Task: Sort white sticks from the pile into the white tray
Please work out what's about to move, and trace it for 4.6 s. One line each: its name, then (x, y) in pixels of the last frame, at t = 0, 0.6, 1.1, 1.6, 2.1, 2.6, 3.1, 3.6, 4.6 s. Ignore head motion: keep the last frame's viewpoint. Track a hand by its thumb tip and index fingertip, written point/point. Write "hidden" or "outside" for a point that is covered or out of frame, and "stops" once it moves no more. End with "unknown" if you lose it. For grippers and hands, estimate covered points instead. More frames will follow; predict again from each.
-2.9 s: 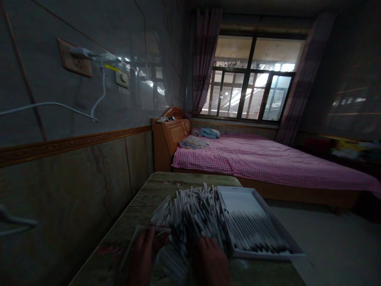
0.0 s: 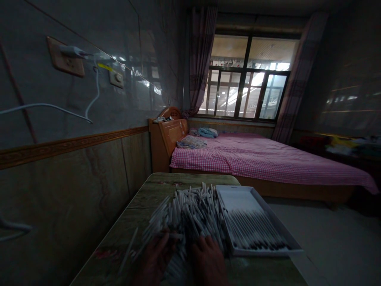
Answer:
white pen-like stick: (166, 235) (172, 238) (175, 241) (175, 242) (176, 246) (177, 246) (178, 249) (178, 247) (178, 250)
left hand: (169, 238)/(169, 233) (177, 239)/(172, 234) (177, 240)/(173, 237) (179, 240)/(175, 239) (180, 244)/(176, 244) (182, 244)/(177, 244) (182, 244)/(177, 246) stops
right hand: (195, 254)/(192, 254) (199, 248)/(192, 244) (197, 251)/(192, 250) (197, 251)/(193, 247) (199, 248)/(196, 253) (199, 250)/(195, 254) (198, 255)/(194, 258) (198, 251)/(195, 257) (196, 255)/(192, 269)

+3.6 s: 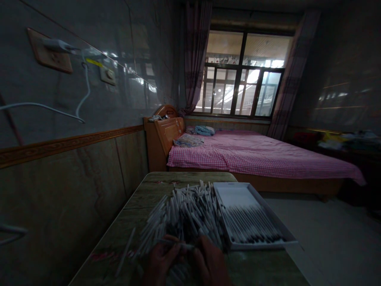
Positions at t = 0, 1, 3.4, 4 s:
white pen-like stick: (177, 245) (177, 248) (183, 235) (184, 237)
left hand: (183, 243)/(177, 243) (182, 244)/(177, 246) (164, 225)/(162, 226) (171, 228)/(166, 226)
right hand: (196, 248)/(194, 254) (195, 252)/(191, 266) (201, 244)/(195, 241) (205, 245)/(197, 239)

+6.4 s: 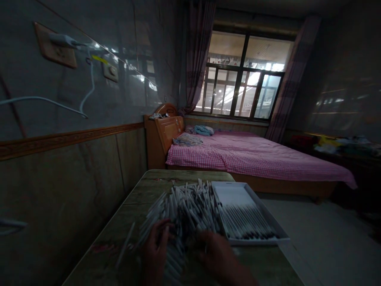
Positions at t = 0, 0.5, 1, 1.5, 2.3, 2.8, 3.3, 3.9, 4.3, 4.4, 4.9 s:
white pen-like stick: hidden hidden (187, 229) (158, 225) (160, 225) (153, 225) (153, 224) (160, 224) (166, 227) (171, 230) (177, 233)
left hand: (168, 225)/(167, 221) (166, 226)/(164, 222) (176, 231)/(178, 230) (166, 222)/(168, 229) (170, 221)/(169, 225) (157, 221)/(162, 223) (157, 218)/(161, 223) (166, 226)/(165, 224) (174, 231)/(172, 227) (180, 232)/(176, 228) (183, 233)/(180, 231)
right hand: (200, 251)/(196, 246) (191, 280)/(189, 274) (198, 240)/(197, 246) (190, 246)/(186, 242) (193, 246)/(190, 246) (192, 259)/(189, 258) (196, 261)/(188, 258) (197, 264)/(191, 256) (193, 253)/(191, 254) (197, 245)/(196, 248) unknown

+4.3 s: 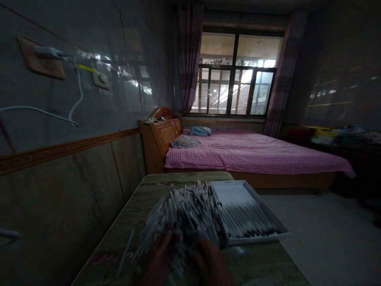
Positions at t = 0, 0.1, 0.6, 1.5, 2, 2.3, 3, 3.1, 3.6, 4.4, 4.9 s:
white pen-like stick: (166, 232) (170, 234) (176, 237) (176, 237) (176, 239) (176, 238) (176, 238) (176, 238) (176, 240) stops
left hand: (174, 235)/(171, 231) (180, 236)/(176, 232) (182, 237)/(180, 234) (182, 237)/(180, 235) (182, 237)/(179, 235) (182, 237)/(179, 234) (182, 237)/(180, 235) (182, 237)/(180, 235) (185, 238)/(180, 237) (186, 240)/(181, 239) (187, 240)/(182, 240)
right hand: (195, 255)/(193, 257) (197, 247)/(196, 250) unknown

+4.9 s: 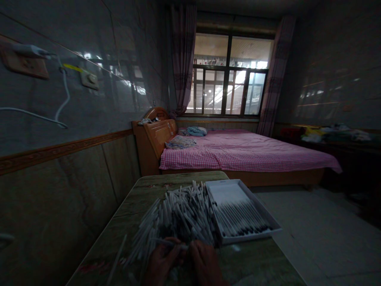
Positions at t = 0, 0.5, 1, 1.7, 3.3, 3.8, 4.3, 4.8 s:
white pen-like stick: (172, 244) (173, 243) hidden hidden (171, 234) (173, 234) (175, 234) (178, 239)
left hand: (181, 242)/(177, 242) (182, 244)/(178, 244) (184, 256)/(183, 249) (179, 256)/(184, 255) (158, 223)/(156, 222) (160, 224)/(159, 224) (163, 224)/(163, 224) (167, 227)/(165, 226)
right hand: (190, 247)/(186, 256) (188, 244)/(186, 258) (193, 234)/(196, 251) (201, 225)/(200, 240) (190, 244)/(185, 247) (191, 246)/(186, 249) (192, 247)/(184, 241) (189, 246)/(192, 259)

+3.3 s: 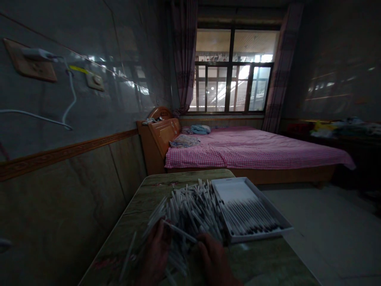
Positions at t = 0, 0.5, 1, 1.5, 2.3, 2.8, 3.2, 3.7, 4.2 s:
white pen-like stick: (180, 231) (181, 232) (183, 231) (187, 237) hidden hidden hidden hidden hidden
white pen-like stick: hidden hidden hidden hidden hidden hidden hidden outside (167, 272)
left hand: (166, 221)/(165, 220) (168, 221)/(168, 221) (171, 222)/(171, 222) (175, 225)/(174, 224) unknown
right hand: (199, 242)/(194, 245) (200, 244)/(194, 246) (201, 245)/(193, 239) (198, 244)/(202, 256) (229, 197)/(232, 196) (221, 194)/(222, 194) (205, 280)/(198, 265) outside/(183, 277) (191, 281)/(187, 276)

